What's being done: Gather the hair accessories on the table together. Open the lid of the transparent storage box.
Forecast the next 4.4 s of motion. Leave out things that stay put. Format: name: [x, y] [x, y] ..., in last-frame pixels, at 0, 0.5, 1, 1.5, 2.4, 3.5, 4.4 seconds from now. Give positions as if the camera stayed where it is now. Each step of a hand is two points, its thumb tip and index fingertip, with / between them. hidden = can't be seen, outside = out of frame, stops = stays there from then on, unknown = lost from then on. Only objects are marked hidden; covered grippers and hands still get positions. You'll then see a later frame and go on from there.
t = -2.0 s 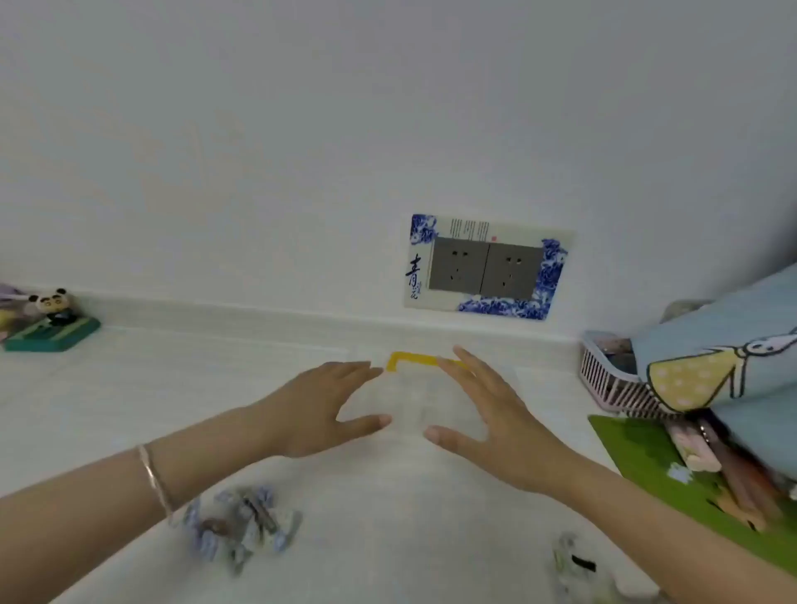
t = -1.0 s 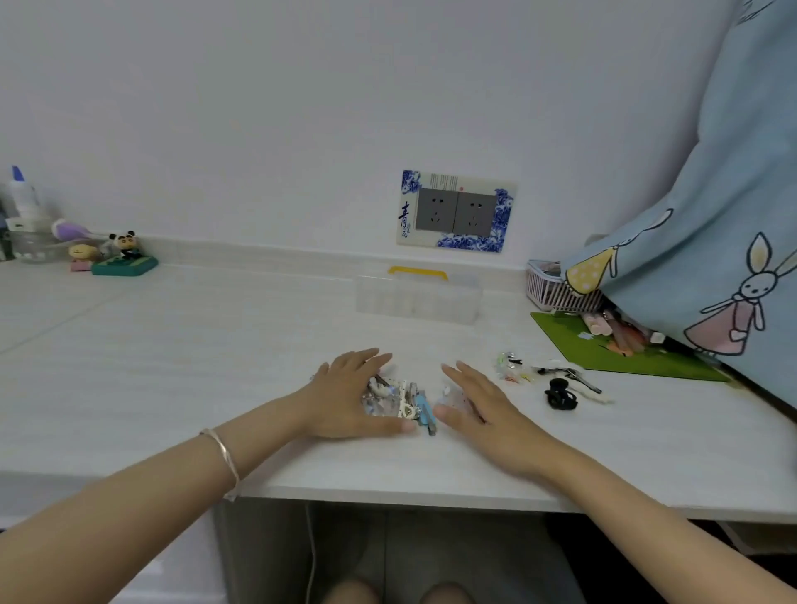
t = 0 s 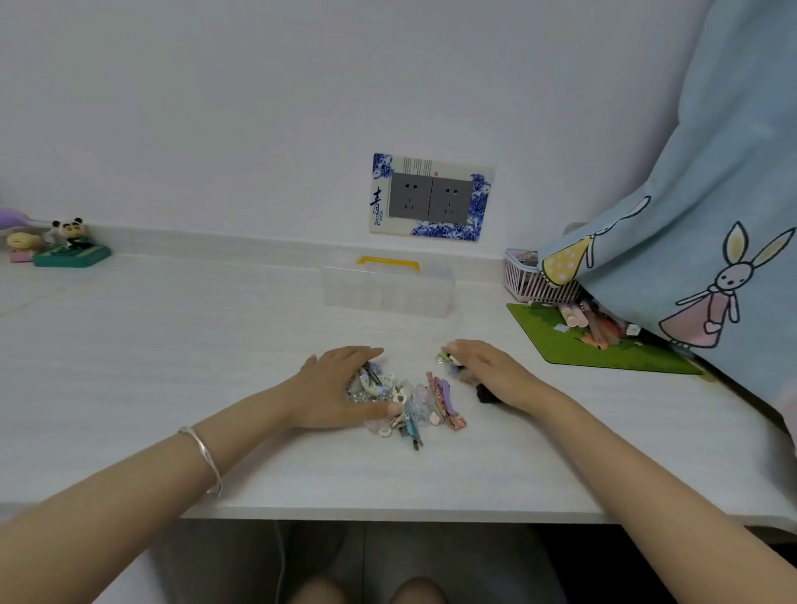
transparent storage box with yellow handle: [387, 286] [387, 286] [387, 286] [387, 286] [384, 322] stops
white fluffy kitty hair clip: [453, 365] [401, 373] [390, 377] stops
pink floral bow hair clip: [445, 402] [445, 402] [416, 405] [438, 419] stops
black claw clip: [488, 394] [439, 392] stops
cream looped bow hair clip: [398, 399] [385, 415] stops
long blue hair clip: [412, 430] [412, 430] [405, 451] [405, 458] stops
left hand: [397, 407]/[383, 347] [393, 357]/[385, 334] [391, 339]/[402, 353] [339, 285]/[347, 286] [353, 316]/[300, 285] [325, 309]/[308, 261] [341, 314]/[314, 274]
right hand: [445, 342]/[437, 348] [473, 323]/[442, 330] [375, 425]/[400, 352] [424, 316]/[435, 292] [417, 325]/[441, 297] [334, 325]/[337, 296] [417, 321]/[415, 297]

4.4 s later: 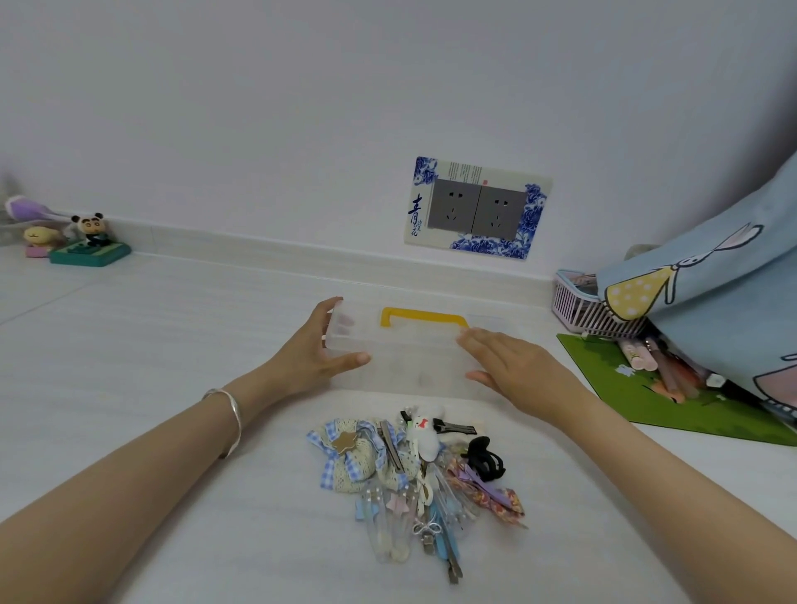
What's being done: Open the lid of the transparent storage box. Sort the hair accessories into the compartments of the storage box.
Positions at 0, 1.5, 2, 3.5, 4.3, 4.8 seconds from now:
transparent storage box with yellow handle: [421, 351] [422, 351] [420, 361] [421, 374] stops
white fluffy kitty hair clip: [425, 436] [425, 436] [425, 436] [415, 429] [461, 344] [524, 339]
left hand: [376, 353]/[346, 296] [393, 266]/[361, 224] [403, 324]/[359, 285] [392, 381]/[400, 356] [450, 335]/[454, 336] [443, 339]/[447, 335]
right hand: [464, 364]/[462, 333] [458, 347]/[461, 295] [454, 354]/[454, 320] [413, 451]/[402, 406] [480, 335]/[479, 321] [527, 315]/[524, 318]

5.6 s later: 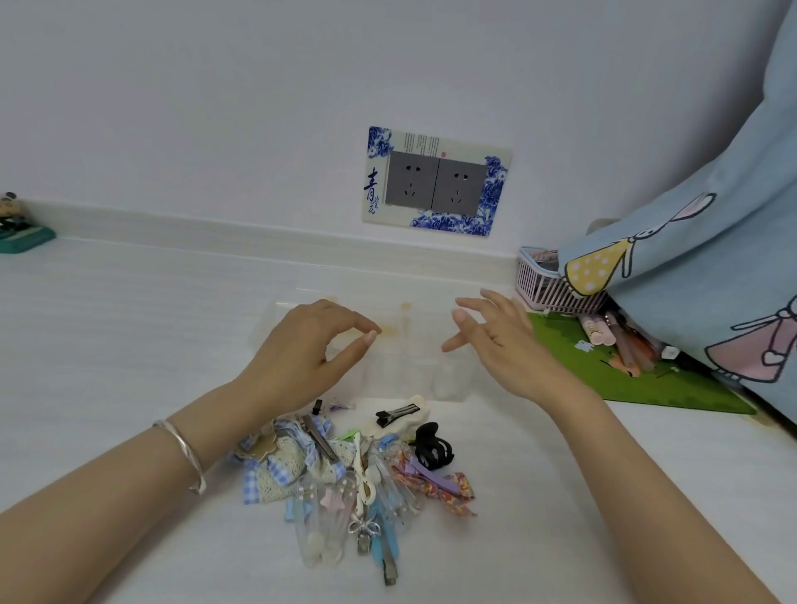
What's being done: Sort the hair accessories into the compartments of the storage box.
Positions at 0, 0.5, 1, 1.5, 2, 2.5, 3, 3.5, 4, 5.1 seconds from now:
white fluffy kitty hair clip: [398, 416] [397, 415] [419, 326] [458, 331] [450, 346] [448, 349] [448, 349] hidden hidden hidden
pink floral bow hair clip: [436, 482] [436, 482] [436, 482] [436, 482] [436, 482] [436, 482] [450, 474] [473, 363] [459, 330] [453, 342]
left hand: [375, 333]/[382, 333] [377, 335]/[380, 340] [373, 328]/[385, 332] [378, 336]/[385, 339] [379, 337]/[386, 339] [380, 341]/[385, 353] stops
right hand: [455, 311]/[437, 345] [382, 429]/[368, 409] [425, 322]/[423, 306] [455, 314]/[455, 320] [457, 315]/[438, 342] [419, 454]/[413, 439] [405, 487]/[399, 474] [467, 328]/[472, 329] [458, 299]/[467, 307] [459, 314]/[436, 336]

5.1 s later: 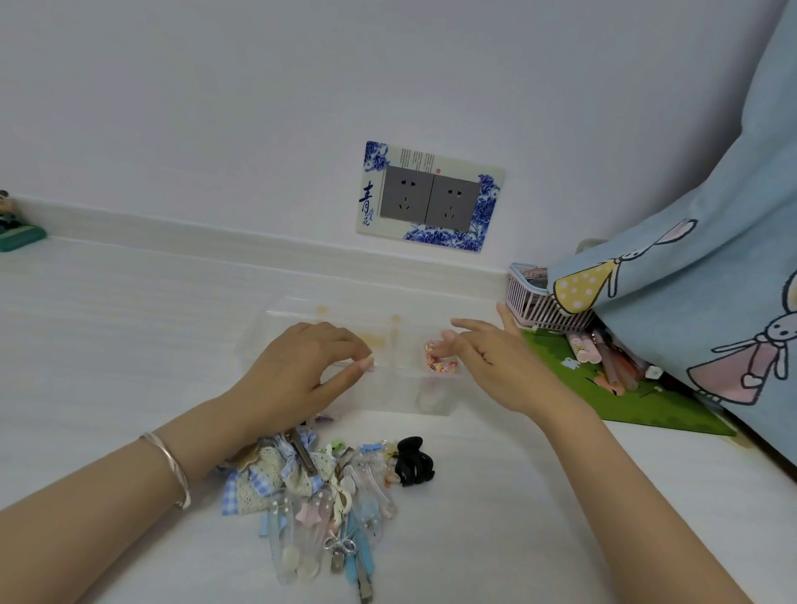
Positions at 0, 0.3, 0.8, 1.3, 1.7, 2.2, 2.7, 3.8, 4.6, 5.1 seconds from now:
black claw clip: [413, 462] [413, 462] [411, 462] [420, 370] [407, 355] [404, 375] stops
tiny yellow claw clip: [392, 455] [392, 455] [392, 455] [392, 455] [392, 455] [392, 455] [392, 455] [389, 442] [361, 425] [395, 339]
left hand: [369, 356]/[375, 365] [370, 356]/[376, 368] [368, 357]/[375, 367] [369, 357]/[375, 368] [368, 357]/[375, 365] [359, 341]/[366, 350] [328, 337]/[347, 328] [322, 343]/[340, 343] stops
right hand: [447, 328]/[425, 349] [438, 358]/[429, 357] [419, 479]/[407, 441] [426, 380]/[437, 363] [404, 359]/[414, 353] [406, 368]/[407, 368] [404, 364]/[393, 347] [388, 443]/[386, 437] [366, 426]/[346, 415] [401, 339]/[400, 338]

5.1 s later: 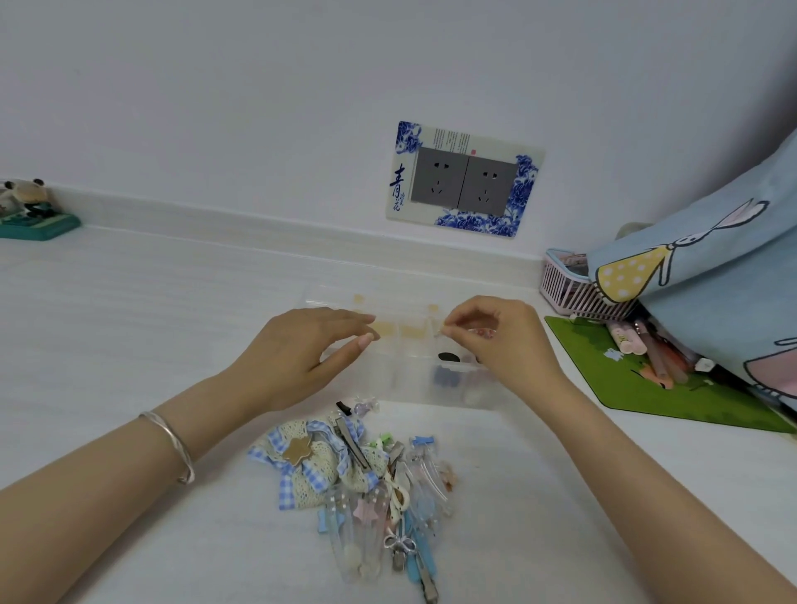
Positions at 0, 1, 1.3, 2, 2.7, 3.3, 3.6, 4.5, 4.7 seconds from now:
tiny purple claw clip: [364, 407] [382, 400] [451, 321] hidden hidden hidden hidden hidden hidden
tiny pink claw clip: [447, 477] [447, 477] [447, 477] [451, 481] [455, 329] hidden hidden hidden hidden
tiny blue claw clip: [422, 441] [422, 441] [422, 441] [422, 441] [430, 441] [435, 446] [459, 333] hidden hidden
lace and blue gingham bow clip with star: [354, 448] [354, 448] [354, 448] [354, 448] [354, 448] [354, 448] [354, 448] [365, 442] [386, 450]
clear hair clip with pink star: [367, 527] [367, 527] [367, 527] [367, 527] [367, 527] [367, 527] [367, 527] [395, 514] [401, 511]
long blue hair clip: [422, 560] [422, 560] [422, 560] [422, 560] [422, 560] [422, 560] [422, 560] [422, 560] [438, 565]
silver bow hair clip: [400, 542] [400, 542] [400, 542] [400, 542] [400, 542] [400, 542] [400, 542] [400, 542] [418, 549]
left hand: [369, 333]/[381, 335] [361, 326]/[380, 336] [368, 337]/[381, 337] [423, 449]/[436, 410] [425, 437]/[435, 422] [433, 438]/[434, 437] [452, 337]/[453, 332] [335, 406]/[355, 398] [335, 408]/[360, 395]
right hand: [444, 329]/[444, 327] [374, 408]/[362, 399] [451, 321]/[448, 315] [447, 491]/[433, 463] [456, 328]/[449, 319] [505, 326]/[499, 315] [492, 340]/[487, 331] [364, 500]/[343, 456] [394, 474]/[388, 468]

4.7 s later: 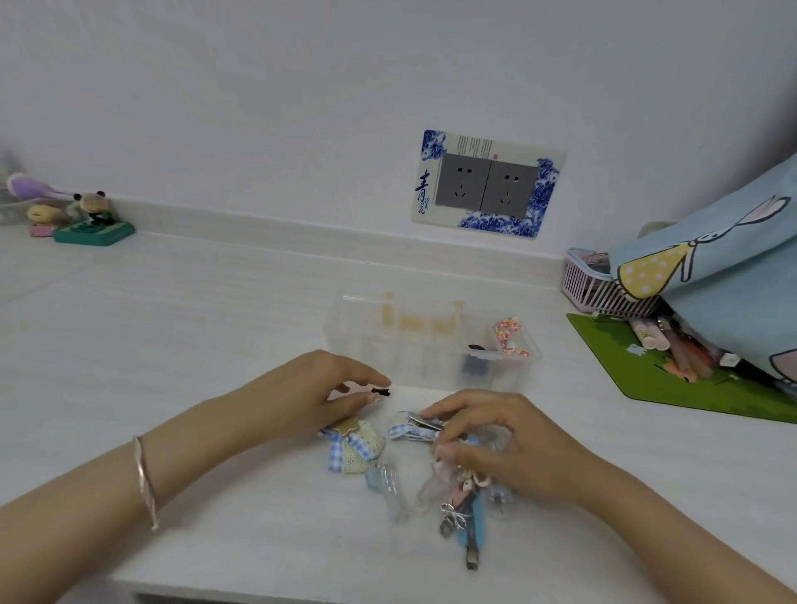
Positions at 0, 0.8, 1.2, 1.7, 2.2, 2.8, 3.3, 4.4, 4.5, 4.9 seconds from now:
tiny black claw clip: [381, 392] [465, 316] [477, 341] stops
clear hair clip with pink star: [484, 452] [484, 452] [484, 452] [510, 433] [488, 315] [459, 328] [440, 359] hidden hidden hidden
lace and blue gingham bow clip with star: [421, 430] [435, 433] [435, 433] [435, 433] [435, 433] [435, 433] [435, 433] [421, 306] [424, 293] [418, 319]
left hand: [374, 392]/[395, 382] [466, 321]/[472, 315] [476, 318]/[478, 304] [438, 345]/[448, 336] [479, 337]/[483, 344] [418, 297]/[422, 285] [416, 329]/[427, 317] [415, 303]/[414, 316] [396, 284]/[400, 293] [372, 274]/[381, 275]
right hand: [431, 448]/[424, 444] [528, 323]/[518, 323] [498, 380]/[492, 378] [497, 440]/[487, 423] [489, 313]/[483, 298] [452, 312]/[451, 316] [454, 336]/[446, 335] [430, 288]/[434, 269] [432, 276]/[439, 259] [410, 297]/[409, 296]

